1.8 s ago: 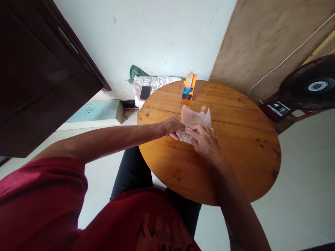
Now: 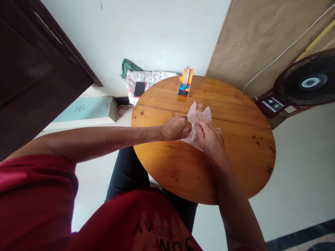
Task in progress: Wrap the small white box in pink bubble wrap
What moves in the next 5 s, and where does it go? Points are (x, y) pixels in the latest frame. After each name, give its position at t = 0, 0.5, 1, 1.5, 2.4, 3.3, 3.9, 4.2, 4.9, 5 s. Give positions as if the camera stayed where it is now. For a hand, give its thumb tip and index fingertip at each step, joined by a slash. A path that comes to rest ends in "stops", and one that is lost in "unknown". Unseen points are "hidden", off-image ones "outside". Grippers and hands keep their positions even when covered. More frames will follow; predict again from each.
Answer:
pink bubble wrap around a small white box: (196, 125) (198, 128) (198, 128) (198, 129) (196, 129) (195, 127) (192, 125) (192, 124) (192, 119) (192, 119)
left hand: (187, 134)/(189, 136) (186, 136)/(190, 136) (186, 135)/(190, 135) (189, 135)/(190, 135) (189, 135)/(191, 134) (189, 136)/(192, 135) (187, 133)/(192, 136) (187, 134)/(191, 135) (188, 133)/(194, 129) (188, 134)/(195, 130)
right hand: (201, 131)/(196, 125) (202, 129)/(198, 124) (205, 127)/(200, 124) (200, 131)/(200, 127) (199, 138)/(203, 138) (196, 131)/(198, 135) (193, 134)/(191, 134) (193, 137)/(189, 133) (192, 138)/(188, 135) (192, 139)/(189, 136)

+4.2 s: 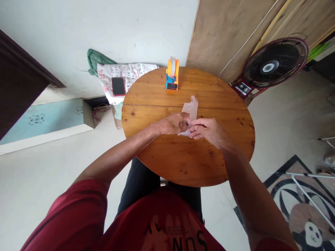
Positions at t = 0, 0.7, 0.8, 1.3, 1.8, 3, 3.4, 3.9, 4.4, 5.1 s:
pink bubble wrap around a small white box: (189, 117) (189, 112) (189, 112) (189, 115) (189, 115) (189, 114) (188, 115) (188, 114) (189, 115) (188, 126)
left hand: (186, 127)/(190, 127) (188, 127)/(192, 122) (188, 128)/(194, 122) (189, 129)/(191, 125) (189, 128)/(190, 128) (190, 129)/(191, 126) (189, 128)/(190, 126) (189, 128)/(187, 131) (187, 128)/(186, 121) (185, 128)/(179, 112)
right hand: (194, 129)/(189, 126) (191, 130)/(187, 128) (192, 131)/(187, 129) (200, 120)/(196, 120) (192, 96)/(191, 99) (188, 105)/(189, 105) (189, 104)/(190, 105) (188, 103)/(190, 104) (190, 105)/(193, 107) (195, 123)/(194, 125)

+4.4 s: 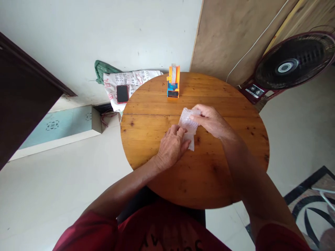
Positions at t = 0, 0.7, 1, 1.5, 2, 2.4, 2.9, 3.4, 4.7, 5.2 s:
pink bubble wrap around a small white box: (188, 126) (188, 138) (189, 142) (187, 148) (185, 148) (187, 146) (190, 133) (191, 130) (185, 133) (185, 133)
left hand: (187, 140)/(186, 132) (186, 140)/(179, 122) (186, 140)/(184, 132) (179, 152)/(186, 134) (180, 149)/(187, 135) (185, 149)/(188, 138) (190, 132)/(189, 134) (195, 130)/(195, 126) (185, 126)/(184, 126) (186, 126)/(185, 126)
right hand: (189, 117)/(193, 118) (194, 137)/(193, 139) (193, 144)/(189, 144) (191, 151)/(187, 150) (189, 153)/(182, 150) (191, 155)/(184, 149) (188, 142)/(190, 123) (191, 134)/(194, 116) (187, 140)/(186, 131) (187, 138)/(189, 131)

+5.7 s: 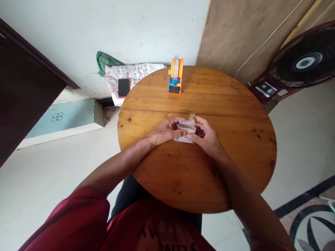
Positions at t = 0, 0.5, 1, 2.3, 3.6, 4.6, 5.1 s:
left hand: (190, 134)/(189, 126) (190, 134)/(189, 128) (190, 134)/(190, 130) (190, 131)/(191, 130) (188, 127)/(191, 126) (186, 122)/(187, 120) (187, 125)/(186, 121)
right hand: (187, 135)/(193, 117) (188, 135)/(191, 129) (189, 135)/(190, 132) (193, 128)/(187, 130) (186, 140)/(194, 116) (187, 139)/(190, 119) (186, 136)/(188, 120)

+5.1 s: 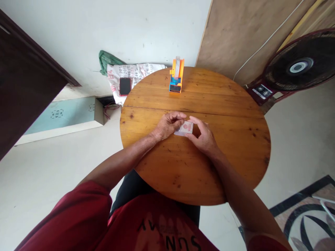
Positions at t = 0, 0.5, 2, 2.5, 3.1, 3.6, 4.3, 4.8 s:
left hand: (187, 121)/(187, 118) (186, 119)/(184, 115) (187, 125)/(187, 120) (189, 126)/(188, 122) stops
right hand: (186, 133)/(189, 117) (187, 135)/(189, 117) (189, 133)/(189, 130) (191, 130)/(189, 132) (201, 128)/(196, 127) (189, 139)/(190, 121) stops

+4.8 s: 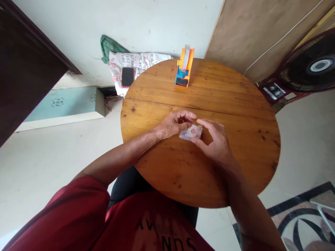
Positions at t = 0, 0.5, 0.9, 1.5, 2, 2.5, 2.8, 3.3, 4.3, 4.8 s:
left hand: (194, 126)/(195, 119) (195, 127)/(196, 119) (197, 131)/(198, 120) (197, 128)/(196, 127) (197, 127)/(197, 127) (196, 128)/(197, 127) (197, 128)/(197, 127) (198, 128)/(198, 128) (198, 129)/(198, 129) (199, 130)/(196, 131)
right hand: (193, 137)/(196, 122) (204, 126)/(200, 129) (203, 123)/(199, 124) (196, 130)/(194, 133) (197, 135)/(192, 135) (206, 132)/(203, 134) (198, 141)/(200, 121) (197, 139)/(196, 127) (196, 140)/(196, 123) (195, 139)/(194, 126)

